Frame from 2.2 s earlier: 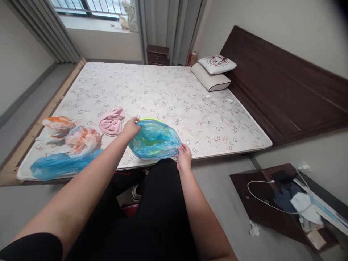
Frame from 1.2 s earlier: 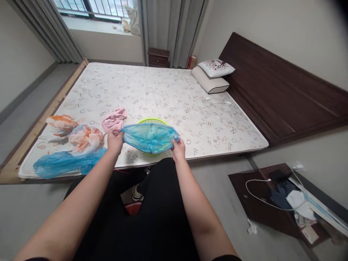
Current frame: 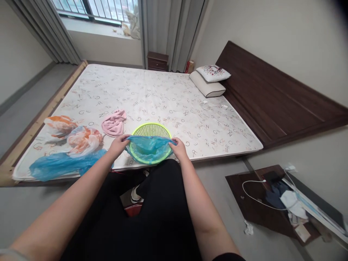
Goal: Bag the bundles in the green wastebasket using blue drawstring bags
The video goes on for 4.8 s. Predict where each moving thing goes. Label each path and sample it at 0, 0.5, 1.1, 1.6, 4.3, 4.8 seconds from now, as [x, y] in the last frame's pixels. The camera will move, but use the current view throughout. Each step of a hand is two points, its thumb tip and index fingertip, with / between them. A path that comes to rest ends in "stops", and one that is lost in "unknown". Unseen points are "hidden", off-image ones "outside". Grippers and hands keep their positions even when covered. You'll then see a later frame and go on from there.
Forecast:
blue drawstring bag: [150, 148] [144, 160] [140, 168] [138, 163] [131, 167] [133, 168]
green plastic wastebasket: [151, 143] [144, 158] [139, 170] [137, 164] [134, 167] [135, 167]
left hand: [130, 140]/[132, 136] [121, 148]/[123, 141] [126, 151]/[124, 155] [121, 155]/[119, 155] [146, 168]/[146, 167] [145, 165]/[144, 163]
right hand: [169, 142]/[170, 140] [165, 150]/[165, 151] [164, 148]/[164, 148] [163, 150]/[162, 149] [154, 160]/[155, 156] [154, 160]/[155, 156]

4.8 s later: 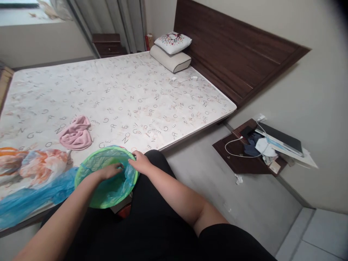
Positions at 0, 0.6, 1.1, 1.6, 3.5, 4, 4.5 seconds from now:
blue drawstring bag: [107, 178] [113, 168] [106, 156] [102, 156] stops
green plastic wastebasket: [107, 177] [115, 168] [110, 155] [106, 155] stops
white and orange plastic bundle: [45, 166] [45, 166] [45, 166] [45, 166] [80, 204] [47, 242] [67, 229]
left hand: [121, 170]/[121, 168] [71, 189]/[73, 184] [90, 184]/[97, 183] [91, 185]/[97, 184] outside/[23, 235] outside [39, 245]/[50, 228]
right hand: [128, 161]/[130, 157] [135, 155]/[135, 151] [125, 157]/[133, 151] [134, 147]/[142, 144] [23, 226]/[43, 209] outside [52, 231]/[35, 231]

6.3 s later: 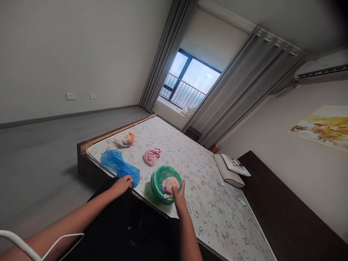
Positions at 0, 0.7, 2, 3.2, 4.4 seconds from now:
blue drawstring bag: [165, 184] [165, 184] [168, 200] stops
green plastic wastebasket: [165, 186] [165, 186] [167, 199] stops
left hand: [133, 180]/[132, 184] [139, 191]/[139, 193] [150, 190]/[147, 191] [149, 202]/[143, 201] [149, 199]/[144, 197]

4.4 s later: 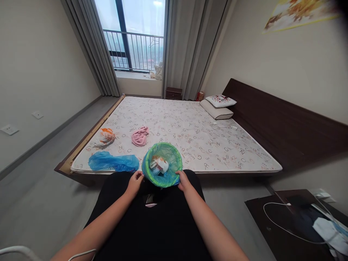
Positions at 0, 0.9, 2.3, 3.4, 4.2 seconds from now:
blue drawstring bag: [163, 165] [163, 163] [151, 177] [158, 175] [154, 159]
green plastic wastebasket: [163, 165] hidden [154, 175] [158, 174] [163, 160]
left hand: [146, 175]/[143, 176] [141, 172]/[138, 170] [137, 171]/[140, 175] [142, 167]/[140, 163] [161, 166]/[165, 162]

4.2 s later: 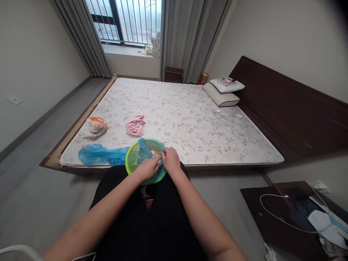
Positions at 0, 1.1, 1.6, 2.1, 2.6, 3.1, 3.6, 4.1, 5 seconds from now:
blue drawstring bag: [151, 156] [144, 156] [141, 159] [141, 160] [143, 162] [149, 165] [138, 168] [144, 171] [139, 177]
left hand: [158, 164]/[163, 158] [132, 152]/[138, 146] [131, 149]/[134, 145] [109, 147]/[109, 143] [89, 142]/[87, 138] [91, 143]/[90, 139] [127, 162]/[135, 149] [131, 166]/[135, 166] [128, 156]/[136, 158]
right hand: [163, 152]/[163, 153] [154, 161]/[150, 156] [149, 162]/[147, 149] [155, 163]/[153, 146] unknown

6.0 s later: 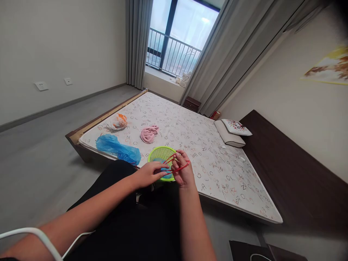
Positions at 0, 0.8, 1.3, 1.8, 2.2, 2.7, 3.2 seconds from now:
blue drawstring bag: [165, 172] [160, 171] [155, 170] [155, 174] [157, 170] [159, 170] [163, 169]
left hand: [167, 174]/[170, 171] [157, 154]/[157, 157] [153, 154]/[153, 156] [157, 161]/[156, 166] [156, 161]/[159, 163] [161, 173]/[164, 176] [156, 167]/[157, 171]
right hand: [175, 153]/[177, 152] [164, 161]/[165, 162] [157, 169]/[157, 167] [156, 166]/[155, 161] [160, 163]/[159, 161] [166, 157]/[163, 162] [191, 158]/[187, 161]

